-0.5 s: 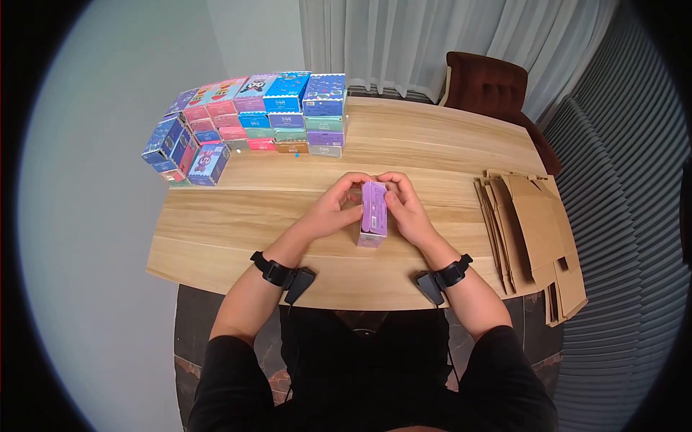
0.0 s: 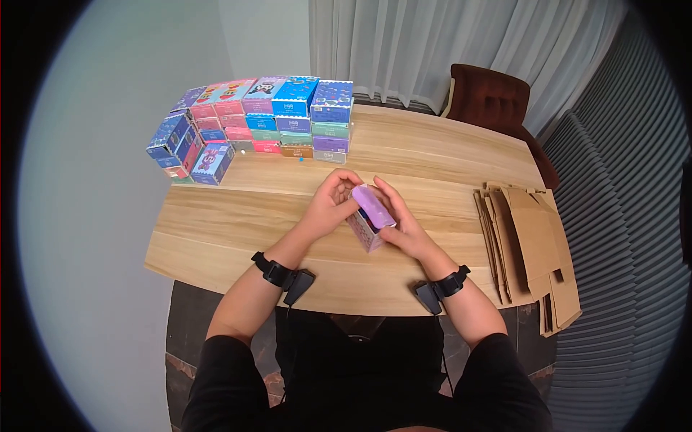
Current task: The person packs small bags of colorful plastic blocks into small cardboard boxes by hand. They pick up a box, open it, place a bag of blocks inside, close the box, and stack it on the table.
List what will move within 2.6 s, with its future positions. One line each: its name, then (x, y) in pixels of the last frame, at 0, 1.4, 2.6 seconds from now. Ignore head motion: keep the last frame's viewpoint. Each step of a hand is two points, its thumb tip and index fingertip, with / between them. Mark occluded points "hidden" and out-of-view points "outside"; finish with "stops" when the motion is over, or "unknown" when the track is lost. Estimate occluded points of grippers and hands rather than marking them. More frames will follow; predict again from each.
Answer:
small purple cardboard box: (371, 217) (371, 221) (371, 186)
left hand: (361, 200)/(358, 183) (363, 210)/(369, 203) (365, 216)/(365, 175)
right hand: (372, 236)/(376, 180) (390, 209)/(383, 199) (395, 196)/(381, 173)

